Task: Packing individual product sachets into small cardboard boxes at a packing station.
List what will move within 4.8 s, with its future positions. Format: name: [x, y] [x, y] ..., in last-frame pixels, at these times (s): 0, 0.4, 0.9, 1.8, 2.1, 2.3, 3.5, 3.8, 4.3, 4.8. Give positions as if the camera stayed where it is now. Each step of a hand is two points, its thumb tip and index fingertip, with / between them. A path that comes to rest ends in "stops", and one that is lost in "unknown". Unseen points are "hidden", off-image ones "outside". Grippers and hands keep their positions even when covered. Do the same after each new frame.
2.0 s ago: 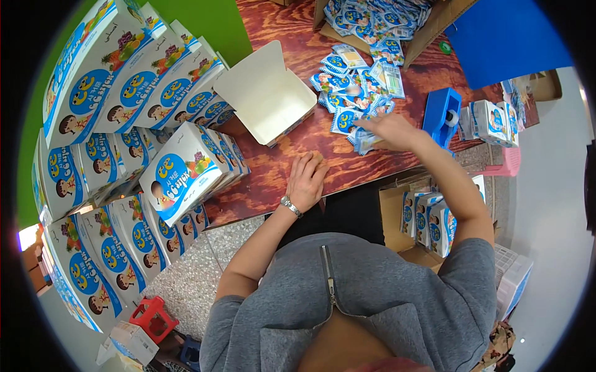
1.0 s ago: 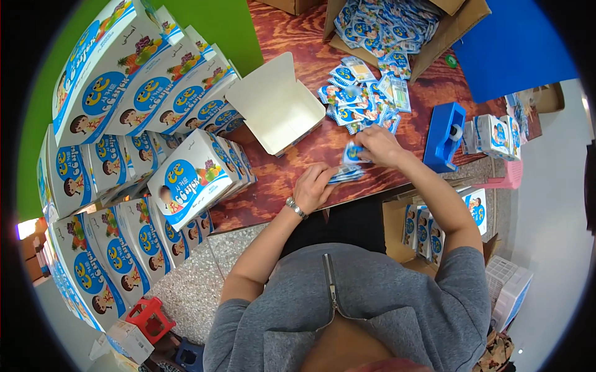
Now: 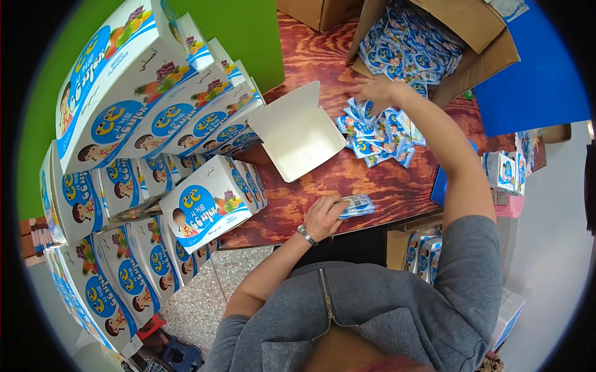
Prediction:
right hand: [374, 111]/[363, 101] [381, 111]/[370, 92] [392, 99]/[396, 80] [357, 194]/[351, 165] [354, 204]/[350, 173] [358, 195]/[355, 178] [378, 115]/[372, 98] [382, 125]/[384, 104] [387, 141]/[396, 119] [375, 142]/[370, 121]

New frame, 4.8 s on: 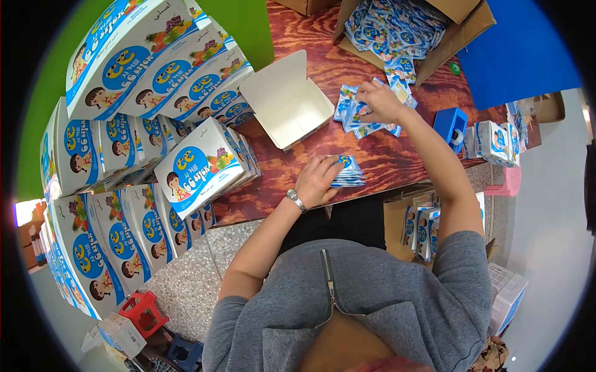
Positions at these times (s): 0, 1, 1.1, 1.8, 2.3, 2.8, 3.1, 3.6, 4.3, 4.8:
small white cardboard box with lid: [292, 105] [292, 105] [292, 105] [292, 105] [292, 105] [288, 111] [293, 118] [278, 120] stops
stack of blue and white sachets: [346, 171] [344, 173] [344, 173] [337, 166] [332, 161] [293, 98] [292, 116] [281, 129] stops
stack of blue and white sachets: hidden hidden hidden hidden hidden hidden hidden [384, 97] [356, 141] [344, 156]
left hand: [336, 187]/[343, 164] [335, 186]/[343, 165] [336, 186]/[343, 164] [336, 182]/[324, 142] [328, 176]/[326, 146] [305, 154]/[306, 144] [319, 169]/[321, 158] [302, 162]/[304, 150] [339, 165]/[341, 146] [346, 171]/[332, 136]
right hand: [364, 114]/[357, 94] [387, 113]/[390, 79] [378, 120]/[378, 86] [339, 182]/[329, 137] [343, 179]/[330, 141] [292, 119]/[304, 84] [288, 141]/[290, 99] [379, 99]/[389, 83] [367, 145]/[354, 119] [359, 158]/[351, 142]

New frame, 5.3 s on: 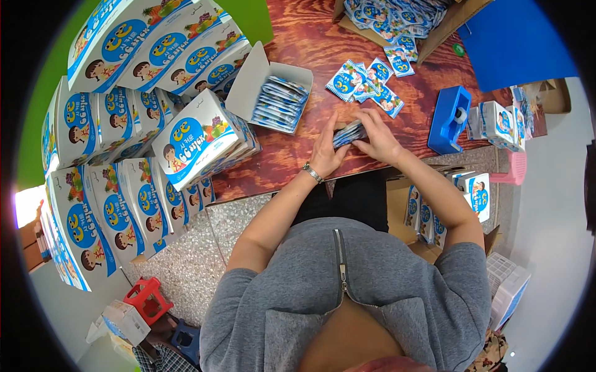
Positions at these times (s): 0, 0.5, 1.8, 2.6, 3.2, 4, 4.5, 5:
stack of blue and white sachets: [348, 134] [343, 145] [342, 146] [344, 145] [341, 148] [339, 138] [346, 143] [345, 143]
left hand: [347, 145]/[335, 112] [341, 152]/[334, 129] [340, 153]/[332, 130] [341, 152]/[335, 131] [336, 155]/[335, 141] [337, 156]/[342, 142] [339, 157]/[345, 133] [337, 161]/[343, 140]
right hand: [357, 142]/[353, 114] [350, 77]/[341, 61] [395, 65]/[404, 52] [382, 101]/[392, 82] [354, 89]/[366, 63] [341, 127]/[339, 123] [350, 84]/[357, 72] [350, 98]/[339, 84]

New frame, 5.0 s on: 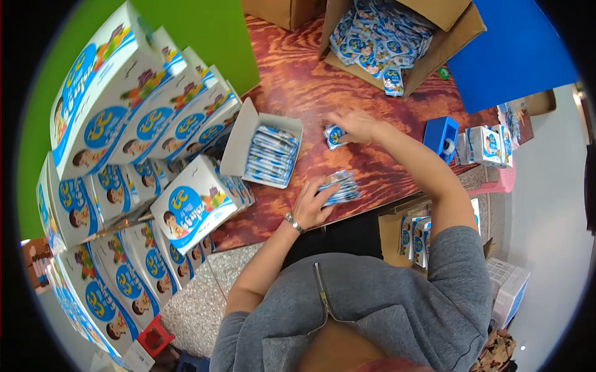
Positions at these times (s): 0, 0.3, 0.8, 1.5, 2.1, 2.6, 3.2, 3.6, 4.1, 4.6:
small white cardboard box with lid: [267, 150] [267, 150] [267, 150] [267, 150] [267, 150] [267, 150] [267, 150] [267, 150] [267, 150] [287, 158]
stack of blue and white sachets: [339, 188] [340, 190] [341, 187] [342, 187] [341, 190] [341, 181] [341, 177] [341, 179] [329, 175] [294, 141]
left hand: [331, 205]/[337, 186] [334, 206]/[340, 187] [333, 204]/[338, 184] [335, 205]/[340, 184] [333, 209]/[338, 189] [335, 200]/[334, 172] [339, 198]/[328, 161] [338, 196]/[323, 156] [313, 194]/[309, 175] [314, 191]/[316, 180]
right hand: [341, 139]/[330, 125] [371, 78]/[376, 68] [366, 115]/[365, 108] [337, 137]/[333, 113] [359, 64]/[362, 46] [345, 129]/[335, 104] [343, 146]/[335, 150] [340, 181]/[332, 149] [344, 190]/[329, 156] [302, 165]/[304, 111]

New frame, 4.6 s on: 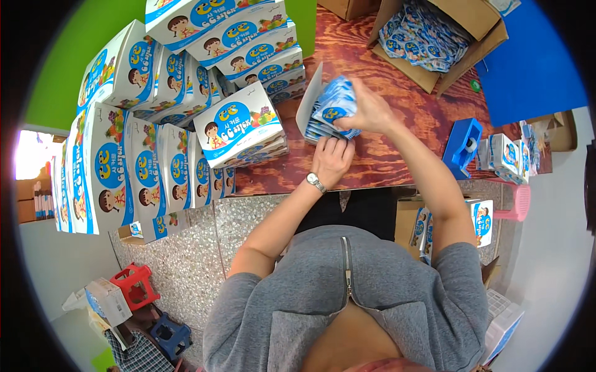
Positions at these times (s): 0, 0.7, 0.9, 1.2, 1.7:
stack of blue and white sachets: [337, 102] [322, 111] [325, 109] [324, 107] [328, 115]
left hand: [345, 154]/[349, 143] [340, 151]/[338, 133] [347, 148]/[343, 122] [359, 142]/[352, 108] [355, 134]/[343, 110]
right hand: [340, 124]/[350, 80] [333, 125]/[325, 100] [331, 135]/[323, 104] [340, 125]/[333, 101] [345, 111]/[338, 98]

